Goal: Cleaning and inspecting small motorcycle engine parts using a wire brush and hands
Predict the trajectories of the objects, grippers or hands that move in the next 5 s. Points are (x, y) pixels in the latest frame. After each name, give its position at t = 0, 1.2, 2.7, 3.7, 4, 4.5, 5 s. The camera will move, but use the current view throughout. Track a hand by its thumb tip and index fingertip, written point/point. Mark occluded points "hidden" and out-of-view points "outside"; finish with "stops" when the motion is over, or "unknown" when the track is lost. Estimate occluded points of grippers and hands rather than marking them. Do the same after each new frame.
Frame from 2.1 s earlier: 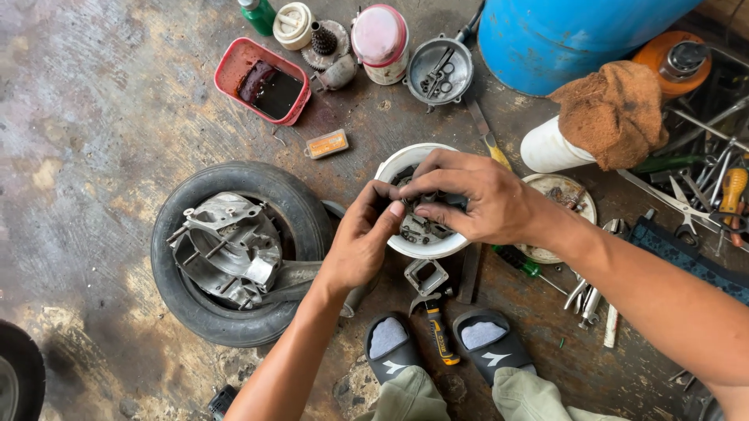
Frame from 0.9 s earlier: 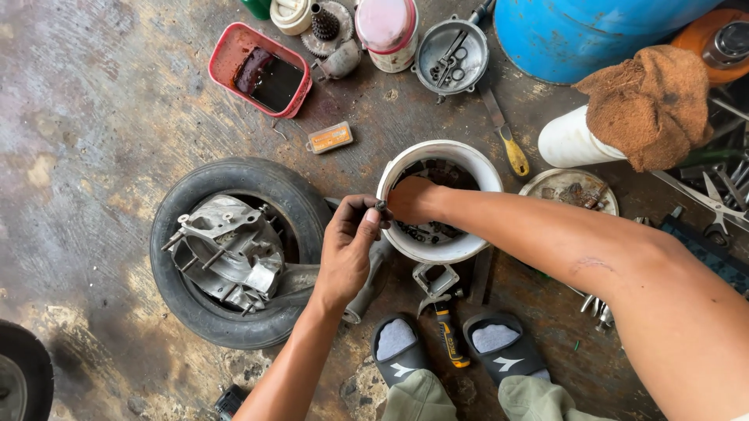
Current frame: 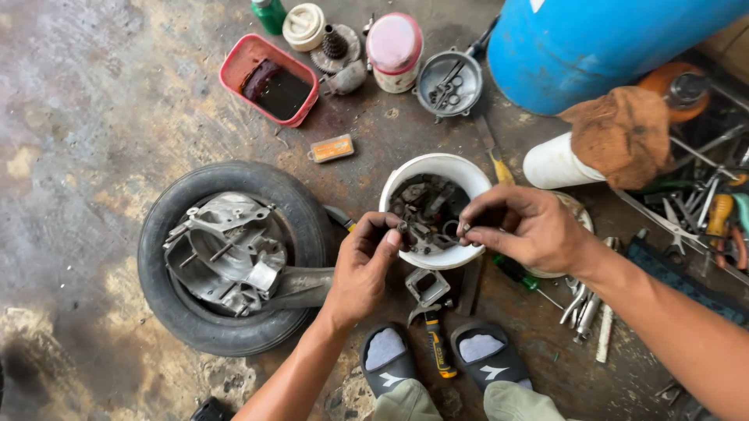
short metal bolt: (401, 227) (452, 248) (390, 216) (393, 220) (399, 219) stops
small dark nut: (465, 228) (502, 254) hidden hidden hidden hidden hidden
left hand: (396, 233)/(403, 227) (446, 260)/(450, 247) (392, 224)/(395, 221) (386, 226)/(391, 225) (394, 226)/(395, 222) (395, 228)/(397, 224) (398, 232)/(403, 227)
right hand: (464, 242)/(458, 219) (513, 269)/(507, 247) (417, 214)/(424, 221) (420, 231)/(428, 237) (420, 231)/(428, 233) (422, 227)/(427, 230) (470, 244)/(466, 218)

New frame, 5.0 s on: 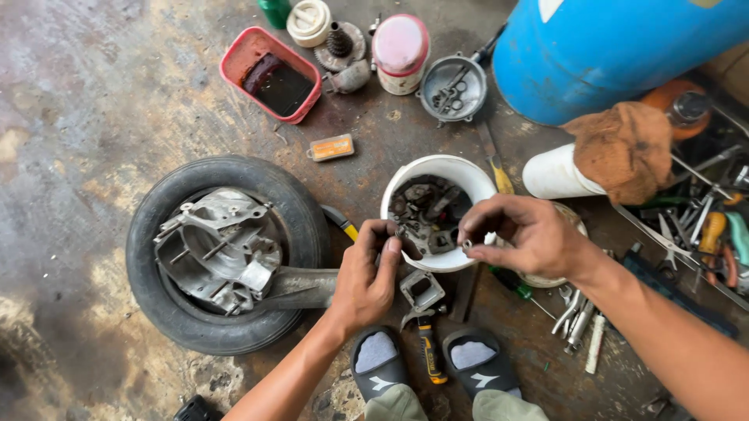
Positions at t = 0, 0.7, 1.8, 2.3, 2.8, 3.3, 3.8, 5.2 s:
short metal bolt: (397, 232) (460, 266) (474, 272) (477, 275) (476, 277) (478, 273) (478, 272) (467, 264)
small silver nut: (466, 244) (514, 270) (504, 273) (506, 276) (499, 274) (488, 272) (488, 272) (478, 262)
left hand: (394, 242)/(399, 236) (452, 279)/(455, 264) (462, 284)/(465, 268) (466, 286)/(469, 271) (468, 288)/(469, 275) (469, 283)/(468, 271) (469, 281)/(466, 271) (459, 272)/(459, 262)
right hand: (465, 257)/(462, 230) (518, 292)/(532, 269) (510, 292)/(513, 274) (511, 295)/(521, 270) (503, 292)/(509, 269) (495, 288)/(496, 266) (489, 292)/(492, 268) (478, 271)/(478, 259)

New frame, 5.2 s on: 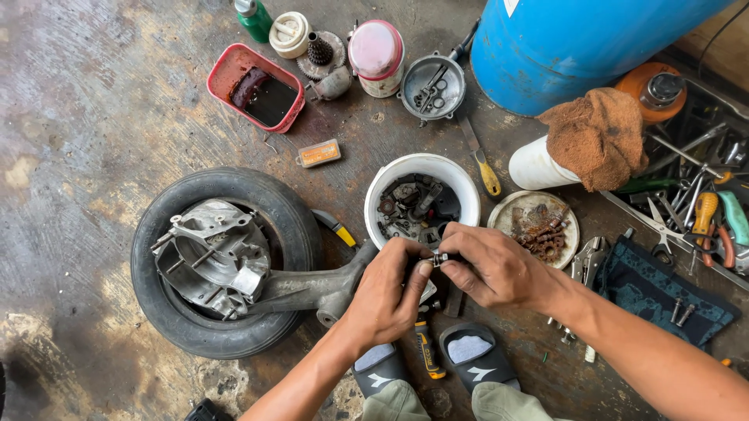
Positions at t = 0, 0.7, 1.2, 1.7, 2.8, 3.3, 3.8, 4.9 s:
short metal bolt: (432, 260) (424, 261) (426, 260) (422, 238) (424, 231) (428, 235) (432, 237) (432, 242)
small silver nut: (442, 257) (432, 261) (435, 259) (430, 237) (434, 232) (451, 228) (444, 235) (440, 240)
left hand: (424, 268)/(425, 258) (427, 259)/(421, 261) (430, 257)/(424, 263) (425, 234)/(419, 241) (420, 231)/(426, 225) (418, 236)/(422, 233) (425, 240)/(425, 237) (432, 243)/(429, 242)
right hand: (443, 266)/(443, 254) (444, 242)/(448, 283) (443, 267)/(437, 248) (445, 231)/(432, 239) (447, 234)/(436, 224) (457, 237)/(457, 225) (448, 245)/(454, 235) (449, 237)/(440, 245)

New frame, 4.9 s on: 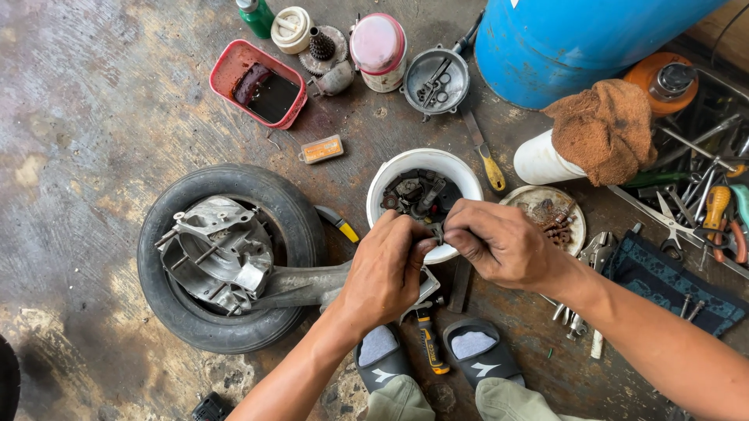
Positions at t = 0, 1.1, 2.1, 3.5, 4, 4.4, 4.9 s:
short metal bolt: (434, 239) (420, 231) (422, 211) hidden hidden hidden hidden
small silver nut: (442, 236) (439, 228) (439, 206) (486, 195) (501, 193) stops
left hand: (434, 240)/(431, 238) (414, 228)/(417, 235) (409, 209)/(417, 219) (395, 189)/(393, 194) (395, 192)/(391, 199) (397, 190)/(392, 197) (393, 192)/(396, 204)
right hand: (451, 233)/(443, 241) (448, 236)/(438, 223) (448, 211)/(438, 203) (489, 200)/(485, 191) (506, 198)/(500, 190) (503, 202)/(496, 197) (508, 203)/(503, 197)

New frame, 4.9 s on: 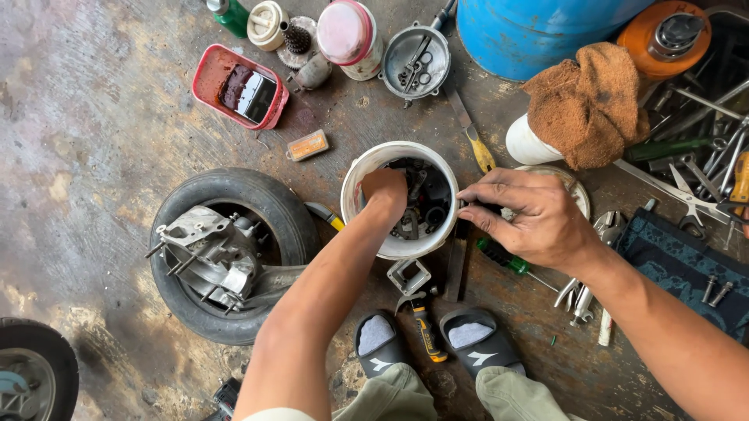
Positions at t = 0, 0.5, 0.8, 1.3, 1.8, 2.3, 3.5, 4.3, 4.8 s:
small silver nut: (461, 203) (436, 205) (420, 252) (408, 272) (402, 267) (419, 248) (423, 267) (418, 277) (414, 272)
long threaded stud: hidden (425, 239) (410, 261) (405, 274) (405, 260) (414, 248) (412, 270) (412, 277) (422, 273)
left hand: (388, 182)/(391, 194) (409, 254)/(410, 236) (407, 271)/(403, 255) (402, 284)/(400, 269) (388, 235)/(403, 263) (426, 264)/(430, 243) (395, 280)/(401, 277) (409, 289)/(397, 269) (410, 282)/(414, 261)
right hand: (467, 209)/(460, 203) (439, 216)/(435, 199) (425, 257)/(415, 245) (414, 276)/(405, 261) (410, 271)/(400, 259) (424, 252)/(416, 241) (433, 277)/(417, 258) (427, 281)/(413, 271) (432, 279)/(418, 270)

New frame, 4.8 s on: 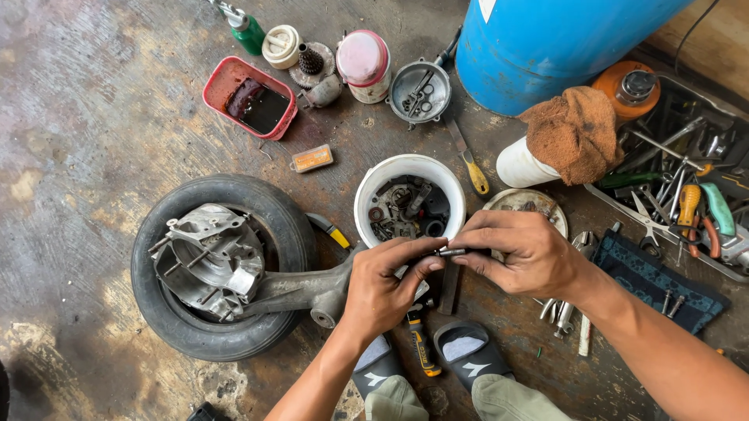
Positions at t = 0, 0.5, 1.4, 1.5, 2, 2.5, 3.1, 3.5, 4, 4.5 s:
long threaded stud: (452, 251) (430, 247) (425, 275) (426, 270) (438, 260) (438, 256) (431, 250) (431, 244) (429, 254) (425, 259)
wire brush: (448, 289) (448, 289) (454, 288) (458, 291) (492, 239) (454, 240) (455, 233) (469, 233) (484, 235) (477, 241)
left hand: (442, 258)/(445, 241) (420, 263)/(424, 249) (421, 287)/(420, 276) (420, 285)/(420, 274) (433, 278)/(432, 274) (433, 270)/(435, 267) (426, 258)/(436, 265) (421, 257)/(429, 266) (415, 266)/(432, 271) (412, 269)/(429, 277)
right hand: (460, 257)/(448, 249) (460, 240)/(442, 231) (443, 280)/(469, 278) (443, 287)/(468, 276) (497, 288)/(494, 277) (462, 271)/(469, 222) (461, 258)/(474, 221) (466, 247)/(482, 213) (468, 254)/(483, 217) (468, 259)/(484, 221)

